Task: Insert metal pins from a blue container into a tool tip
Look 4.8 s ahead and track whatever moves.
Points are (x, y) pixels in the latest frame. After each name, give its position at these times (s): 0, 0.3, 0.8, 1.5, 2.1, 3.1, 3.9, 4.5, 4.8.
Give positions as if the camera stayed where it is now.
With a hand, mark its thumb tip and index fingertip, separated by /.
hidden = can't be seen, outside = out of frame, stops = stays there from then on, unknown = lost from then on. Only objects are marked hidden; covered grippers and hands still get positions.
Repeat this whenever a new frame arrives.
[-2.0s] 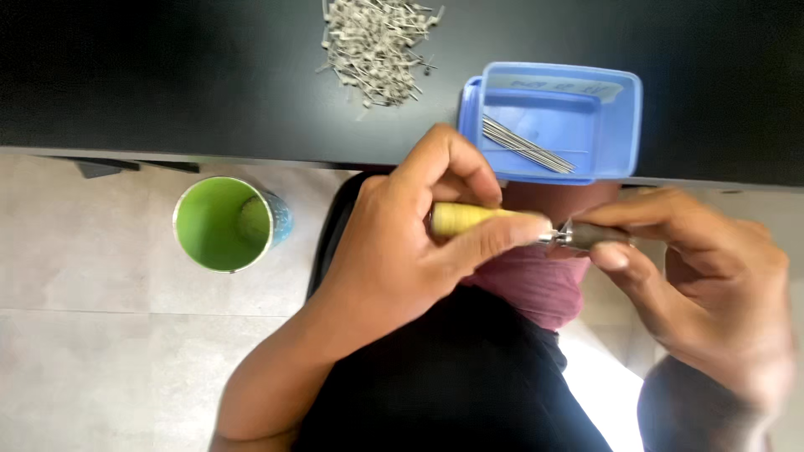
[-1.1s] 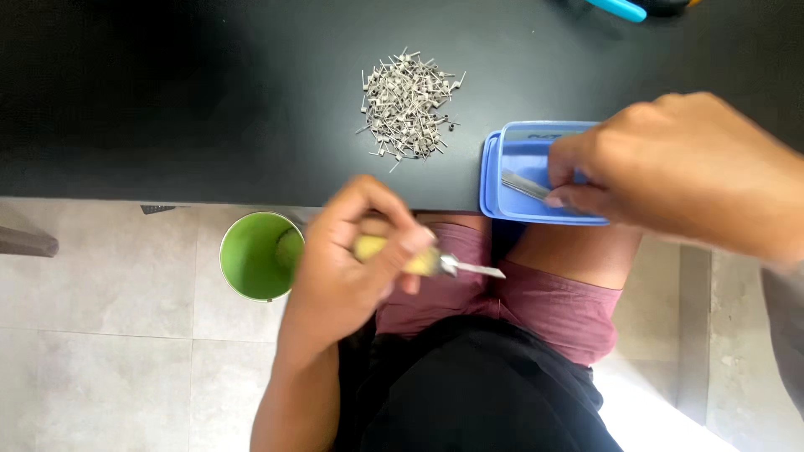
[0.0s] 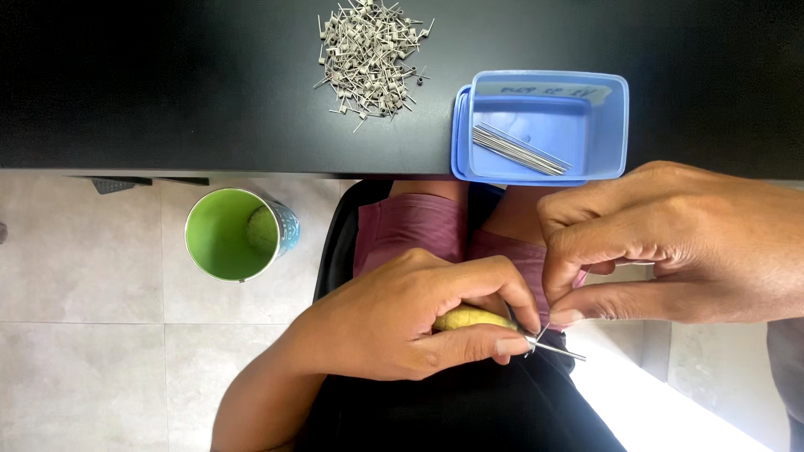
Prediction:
yellow-handled winding tool: (495, 331) (513, 346) (472, 262) (482, 267) (528, 259) (496, 238) (518, 248) (349, 173) (315, 176)
dark metal cylinder sleeve: hidden hidden (619, 276) (581, 263) (597, 254) (597, 242) (610, 245) (692, 162) (665, 141)
thin metal pin: (545, 328) (556, 325) (500, 194) hidden hidden (555, 265) (567, 248) hidden hidden
left hand: (519, 345)/(528, 327) (525, 369)/(558, 352) (489, 275)/(508, 261) (507, 281)/(525, 246) (515, 244)/(559, 237) (514, 234)/(558, 222) (538, 254)/(542, 237) (388, 144)/(352, 154) (326, 137)/(291, 161)
right hand: (558, 324)/(547, 314) (562, 331)/(559, 324) (606, 298)/(594, 255) (591, 283)/(634, 245) (623, 272)/(619, 253) (590, 286)/(593, 228) (597, 272)/(603, 246) (640, 157)/(610, 148) (532, 159)/(568, 132)

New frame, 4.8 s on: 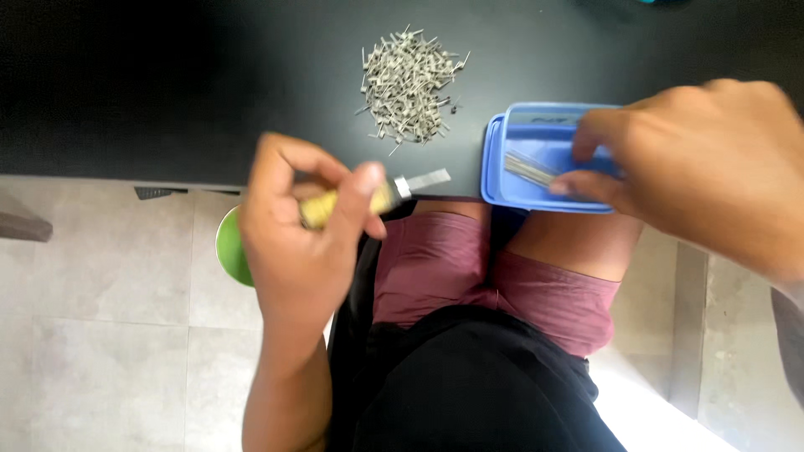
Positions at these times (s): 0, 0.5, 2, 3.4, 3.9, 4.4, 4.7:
yellow-handled winding tool: (359, 200) (495, 307) (550, 380) (543, 290) (561, 284) (526, 270) (550, 273)
dark metal cylinder sleeve: (697, 175) (652, 141) hidden (626, 282) (631, 282) (630, 279) (630, 271)
thin metal pin: hidden (555, 168) (618, 319) (582, 307) (585, 310) (588, 312) (591, 251)
left hand: (372, 165)/(337, 186) (506, 303)/(514, 295) (555, 396)/(589, 387) (562, 298)/(567, 273) (549, 270)/(583, 265) (534, 257)/(597, 265) (559, 270)/(562, 266)
right hand: (561, 186)/(598, 161) (587, 188)/(605, 185) (596, 350)/(601, 357) (651, 304)/(648, 273) (651, 308)/(643, 268) (668, 291)/(658, 304) (624, 294)/(661, 259)

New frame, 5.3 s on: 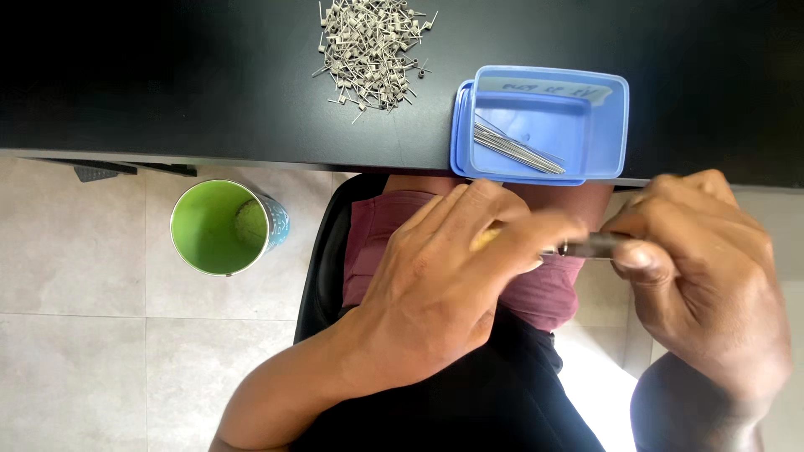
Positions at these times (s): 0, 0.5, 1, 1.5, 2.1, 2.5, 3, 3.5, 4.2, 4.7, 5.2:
yellow-handled winding tool: (495, 239) (516, 240) (438, 202) (340, 176) (459, 252) (484, 290) (486, 325) (511, 342) (459, 259) (468, 262) (503, 254)
dark metal cylinder sleeve: (598, 246) (600, 244) (595, 216) (616, 197) (643, 172) (664, 153) hidden hidden (596, 250) (563, 263) (572, 252)
thin metal pin: (559, 250) (562, 243) (496, 203) hidden hidden hidden hidden hidden hidden hidden hidden
thin metal pin: hidden hidden hidden hidden hidden hidden (545, 316) (558, 318) (488, 192) (503, 206) (531, 253)
left hand: (510, 229)/(568, 227) (541, 260)/(541, 228) (468, 170)/(425, 181) (356, 133)/(321, 153) (470, 241)/(461, 241) (499, 305)/(514, 286) (511, 329)/(522, 323) (522, 363)/(552, 355) (484, 275)/(500, 249) (491, 279)/(511, 238) (493, 242)/(516, 240)
right hand: (630, 257)/(613, 260) (595, 275)/(595, 245) (597, 241)/(625, 211) (534, 156)/(563, 152) (548, 148)/(565, 140) (591, 225)/(604, 230) (566, 306)/(547, 297) (573, 318)/(551, 308) (584, 273)/(623, 234) (575, 291)/(594, 259) (596, 268)/(586, 262)

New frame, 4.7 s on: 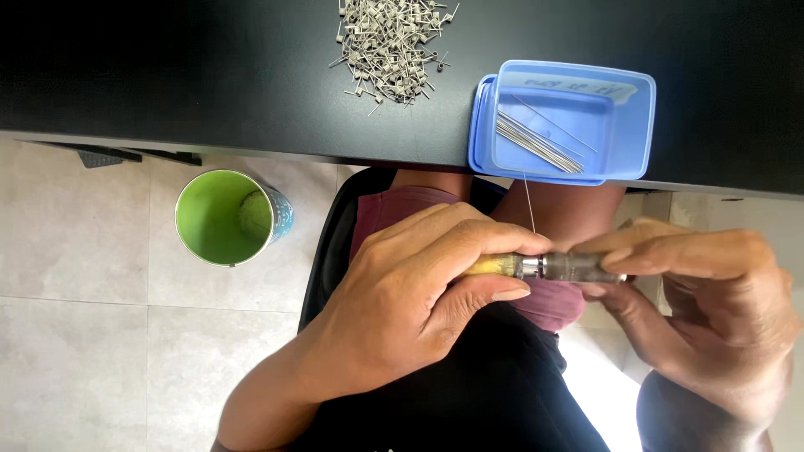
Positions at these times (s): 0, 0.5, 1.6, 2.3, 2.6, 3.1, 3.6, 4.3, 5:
yellow-handled winding tool: (498, 265) (535, 258) (542, 260) (508, 242) (513, 246) (533, 247) (383, 158) (436, 251) (501, 312)
dark metal cylinder sleeve: (585, 267) (598, 257) (617, 266) (607, 253) (617, 257) (622, 256) (674, 168) hidden hidden
thin metal pin: (530, 208) (559, 258) (578, 262) (567, 272) (581, 259) (582, 247) hidden hidden hidden
left hand: (523, 283)/(542, 242) (526, 246)/(548, 244) (550, 257)/(576, 239) (513, 232)/(580, 229) (520, 238)/(592, 240) (561, 260)/(557, 236) (411, 119)/(377, 131) (461, 231)/(430, 228) (524, 315)/(537, 305)
right hand: (597, 296)/(619, 264) (628, 275)/(610, 267) (614, 295)/(627, 252) (597, 301)/(608, 224) (652, 271)/(629, 266) (623, 278)/(618, 264) (651, 176)/(628, 139) (555, 152)/(574, 158) (583, 287)/(598, 298)

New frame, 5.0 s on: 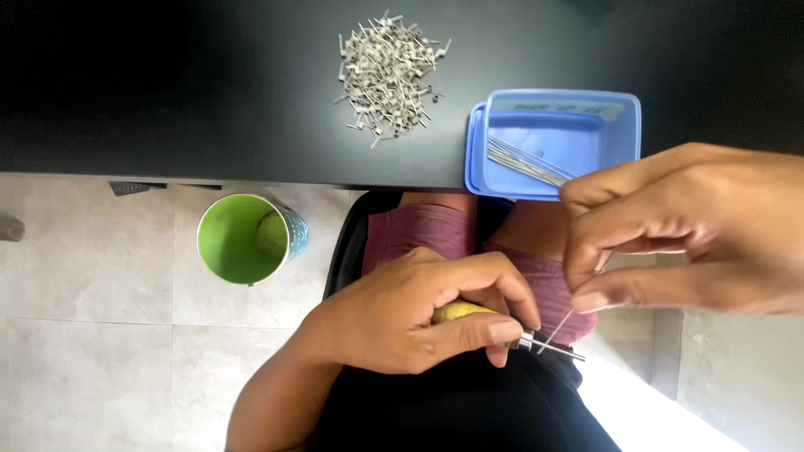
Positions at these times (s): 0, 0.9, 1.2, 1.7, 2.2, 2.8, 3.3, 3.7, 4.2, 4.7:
yellow-handled winding tool: (495, 328) (534, 356) (481, 267) (483, 277) (490, 282) (529, 269) (529, 269) (536, 265) (535, 267) (511, 259)
dark metal cylinder sleeve: hidden hidden (663, 224) (618, 267) (588, 284) (597, 266) (598, 265) (601, 261) (611, 264) (609, 261)
thin metal pin: (568, 316) (588, 297) (513, 203) (513, 217) (530, 230) (557, 267) (568, 243) (562, 262) (569, 266) (567, 275)
left hand: (515, 330)/(529, 320) (535, 371)/(563, 361) (493, 273)/(516, 263) (506, 288)/(526, 267) (519, 303)/(540, 263) (518, 260)/(539, 261) (526, 264)/(546, 252) (530, 257)/(557, 244) (535, 259)/(550, 253) (537, 255)/(563, 242)
right hand: (576, 301)/(593, 311) (567, 331)/(569, 343) (643, 245)/(659, 209) (615, 281)/(664, 253) (606, 305)/(635, 274) (598, 272)/(630, 261) (597, 280)/(627, 256) (600, 273)/(633, 256) (606, 287)/(635, 249) (584, 288)/(614, 245)

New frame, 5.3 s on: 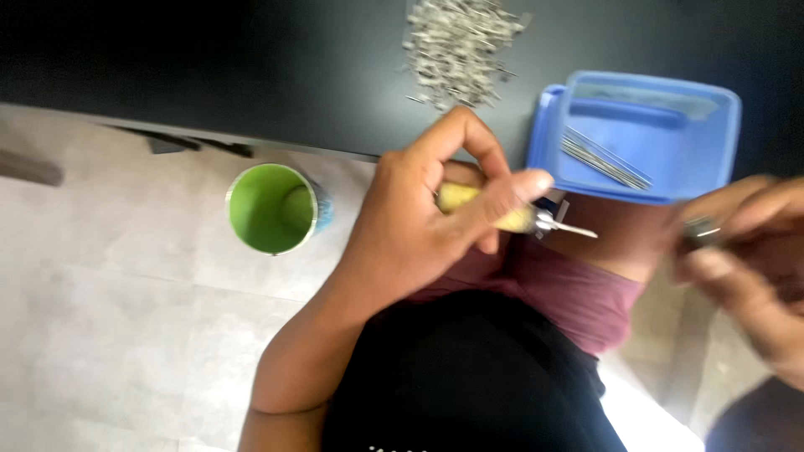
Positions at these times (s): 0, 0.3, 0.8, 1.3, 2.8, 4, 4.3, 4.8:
yellow-handled winding tool: (502, 212) (377, 150) (516, 297) (568, 325) (553, 272) (627, 281) (627, 275) (576, 259)
dark metal cylinder sleeve: (701, 235) (717, 212) (744, 172) (774, 129) (710, 305) (681, 281) (685, 276) (687, 277)
thin metal pin: hidden hidden hidden (642, 154) (600, 213) (682, 268) (643, 274) (637, 307)
left hand: (538, 187)/(495, 191) (410, 102)/(363, 118) (548, 291)/(526, 271) (574, 348)/(595, 321) (573, 285)/(594, 276) (619, 275)/(638, 264) (597, 256)/(659, 252) (577, 249)/(667, 255)
right hand: (695, 257)/(729, 231) (650, 166)/(661, 140) (627, 169)/(647, 160) (672, 180)/(674, 172) (681, 321)/(685, 286) (691, 319)/(687, 278) (718, 302)/(695, 273) (738, 292)/(707, 312)

